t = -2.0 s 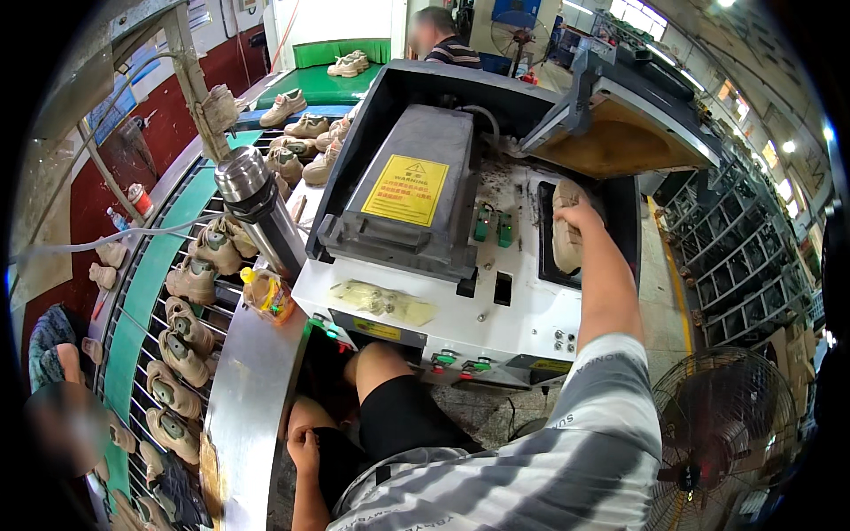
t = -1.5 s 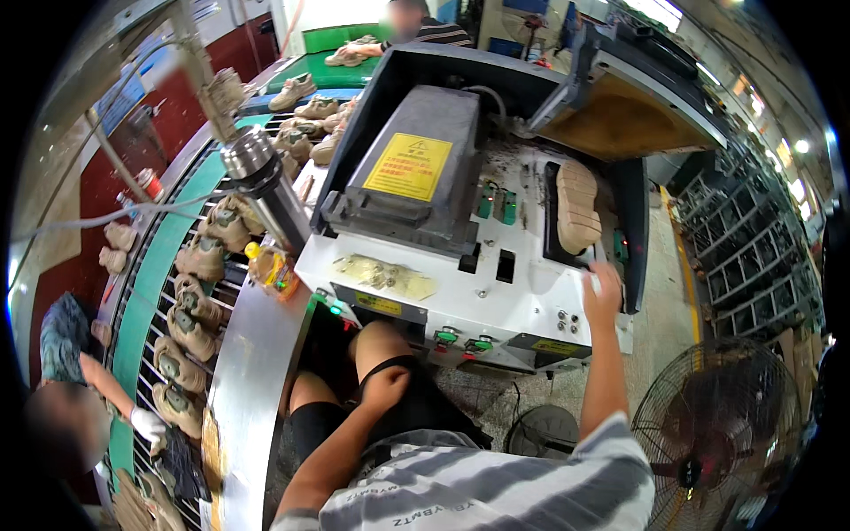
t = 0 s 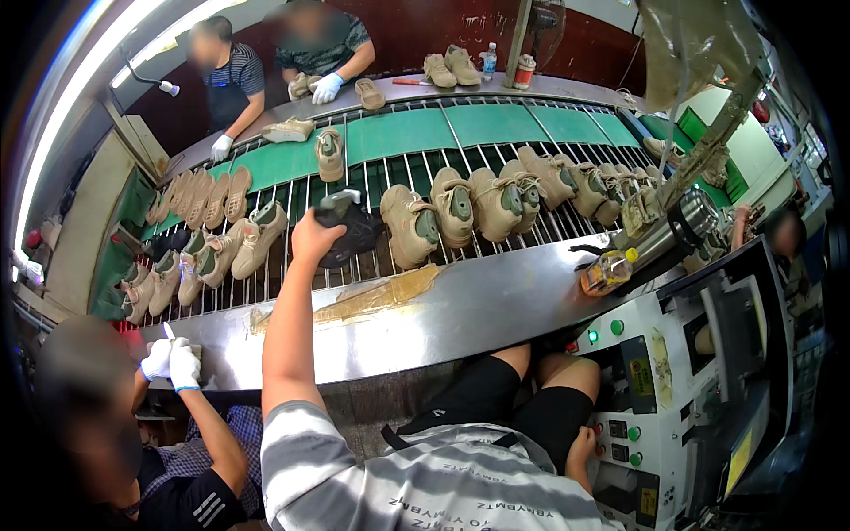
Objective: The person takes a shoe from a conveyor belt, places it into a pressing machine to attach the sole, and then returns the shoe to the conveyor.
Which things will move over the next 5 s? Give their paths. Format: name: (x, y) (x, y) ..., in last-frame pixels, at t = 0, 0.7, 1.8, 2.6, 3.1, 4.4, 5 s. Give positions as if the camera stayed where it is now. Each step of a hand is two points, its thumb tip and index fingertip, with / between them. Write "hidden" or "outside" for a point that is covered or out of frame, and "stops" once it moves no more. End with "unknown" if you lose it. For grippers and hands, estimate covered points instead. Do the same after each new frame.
beige sneaker: hidden (719, 321) (656, 332) (326, 339) stops
beige sneaker: hidden hidden hidden (338, 222) (344, 218) (533, 379) (549, 398)
black sneaker: (347, 228) (351, 226) (390, 222) stops
left hand: (337, 231)/(317, 218) (362, 244)/(334, 247) (515, 378)/(518, 350) (313, 350)/(303, 339) (325, 233)/(324, 239) (485, 370)/(489, 369) (541, 382)/(528, 379)
right hand: (583, 426)/(578, 431) (649, 385)/(661, 379) (667, 365)/(664, 342) (430, 375)/(422, 365) (436, 324)/(442, 323) (561, 387)/(522, 364) (559, 412)/(533, 389)

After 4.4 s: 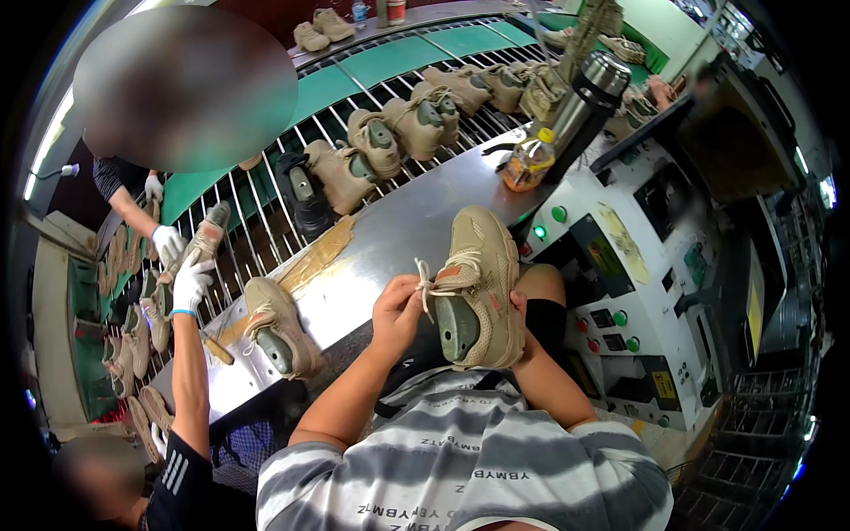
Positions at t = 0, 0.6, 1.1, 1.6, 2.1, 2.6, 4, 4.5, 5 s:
beige sneaker: hidden (724, 309) (724, 309) (724, 309) (724, 309) (724, 309) (744, 309) (667, 308) (268, 316)
beige sneaker: (280, 328) (280, 328) (280, 328) (266, 301) (260, 209) (285, 198) stops
beige sneaker: (475, 288) (503, 304) (531, 299) (561, 283) (636, 276) (688, 198) (674, 190) hidden hidden
left hand: (423, 295)/(428, 293) (489, 290)/(473, 291) (323, 279)/(320, 272) (285, 324)/(259, 325) (269, 227)/(250, 230) (349, 263)/(334, 249) (502, 262)/(505, 263) (532, 326)/(534, 292) (295, 345)/(268, 341)
right hand: (512, 289)/(463, 278) (523, 317)/(488, 301) (569, 307)/(524, 285) (589, 287)/(565, 274) (661, 285)/(645, 263) (690, 182)/(696, 194) (721, 317)/(740, 330) (638, 316)/(638, 304) (407, 340)/(394, 323)

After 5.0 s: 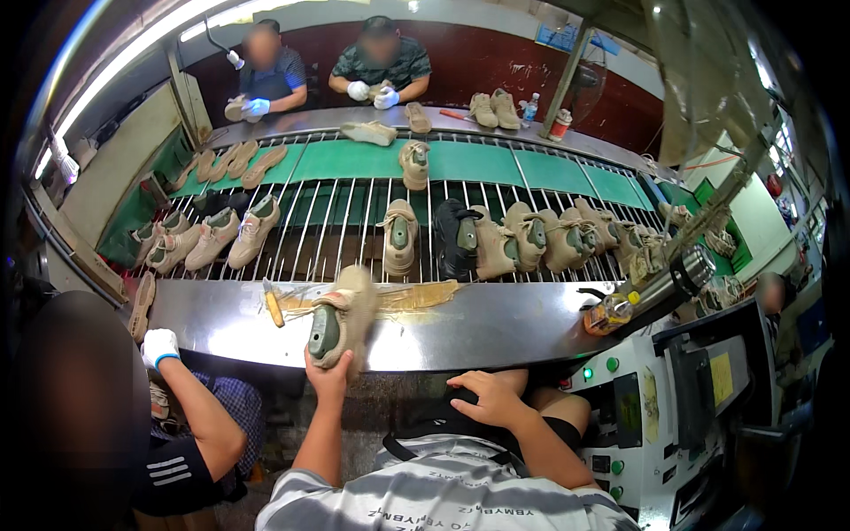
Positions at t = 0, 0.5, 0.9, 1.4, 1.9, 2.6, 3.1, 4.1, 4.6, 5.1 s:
beige sneaker: (340, 316) (348, 247) (376, 233) stops
beige sneaker: (414, 163) (414, 163) (414, 163) (420, 162) (455, 182) (599, 430) (597, 461) (694, 523) (707, 493) (711, 503)
left hand: (349, 353)/(326, 335) (354, 271)/(328, 263) (404, 196)/(371, 181) (423, 165)/(406, 161) (432, 192)/(436, 193) (552, 429)/(566, 407) (578, 427)/(579, 425) (522, 412)/(523, 407) (529, 411)/(527, 406) (585, 495)/(583, 494)
right hand: (458, 404)/(454, 385) (487, 330)/(489, 328) (474, 309)/(479, 311) (469, 310)/(475, 312) (475, 290)/(480, 282) (606, 446)/(592, 416) (600, 474)/(586, 445) outside/(693, 526) (707, 487)/(716, 496) outside

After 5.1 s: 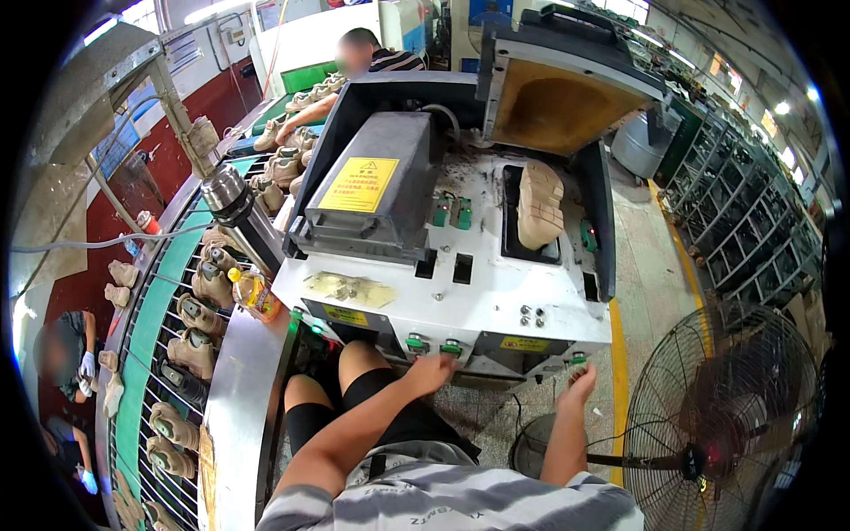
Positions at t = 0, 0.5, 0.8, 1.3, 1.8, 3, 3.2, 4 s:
beige sneaker: hidden hidden (362, 194) (374, 187) (365, 190) (175, 518) (164, 499) (158, 492)
left hand: (448, 370)/(449, 368) (347, 368)/(351, 368) (261, 390)/(262, 394) (258, 414)/(262, 418) (257, 410)/(260, 412) (201, 517)/(202, 527) (176, 497)/(180, 507) (196, 490)/(185, 506)
right hand: (587, 359)/(584, 365) (475, 386)/(479, 383) (399, 350)/(402, 341) (364, 183)/(395, 158) (364, 210)/(395, 186) (363, 368)/(363, 363) (399, 353)/(402, 352) (364, 354)/(379, 340)

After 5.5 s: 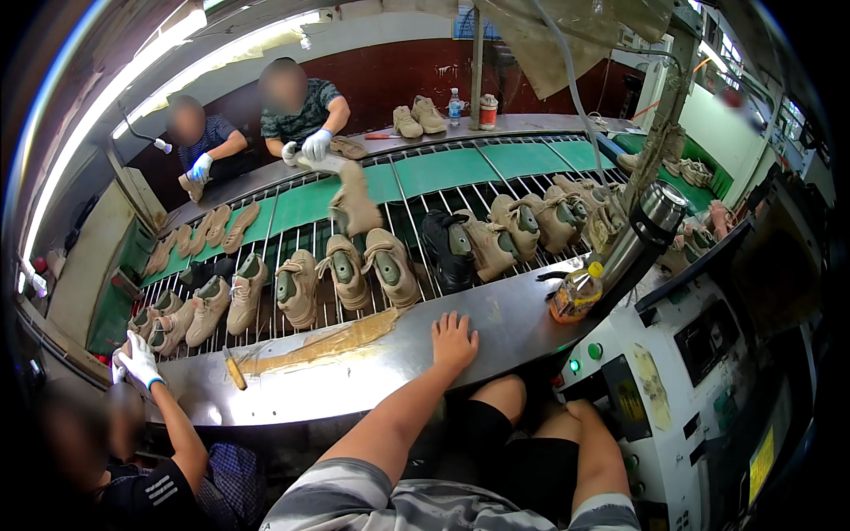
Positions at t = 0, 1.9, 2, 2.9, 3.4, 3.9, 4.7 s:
beige sneaker: (353, 202) (357, 202) (357, 199) (668, 489) (672, 498) (662, 500) (680, 506)
left hand: (476, 334)/(466, 317) (321, 187)/(327, 201) (330, 190)/(337, 204) (590, 476)/(628, 466) (603, 482)/(610, 474) (619, 451)/(627, 436) (636, 481)/(637, 467)
right hand: (566, 409)/(573, 407) (443, 325)/(449, 326) (442, 323)/(446, 324) (644, 478)/(624, 440) (644, 480)/(617, 442) (623, 490)/(607, 455) (621, 502)/(617, 464)

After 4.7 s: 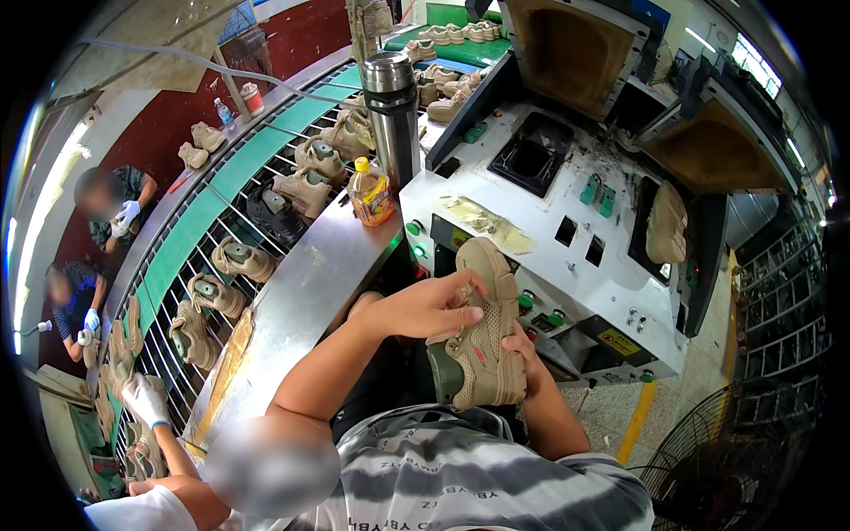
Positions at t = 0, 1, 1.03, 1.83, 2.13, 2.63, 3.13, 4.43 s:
beige sneaker: (665, 223) (665, 223) (665, 223) (665, 223) (665, 223) (670, 224) (661, 221) (169, 392)
beige sneaker: (481, 325) (490, 347) (490, 344) (477, 109) (449, 101) (524, 100) (524, 100) hidden
left hand: (479, 317)/(480, 303) (455, 324)/(452, 314) (454, 317)/(451, 309) (431, 306)/(432, 305) (424, 295)/(425, 294) (415, 245)/(409, 236) (419, 295)/(424, 297) (185, 425)/(179, 421)
right hand: (505, 342)/(480, 310) (524, 360)/(475, 336) (528, 358)/(479, 332) (545, 126)/(576, 124) (539, 136)/(563, 137) (676, 227)/(670, 234) (669, 226)/(689, 224) (389, 322)/(382, 308)

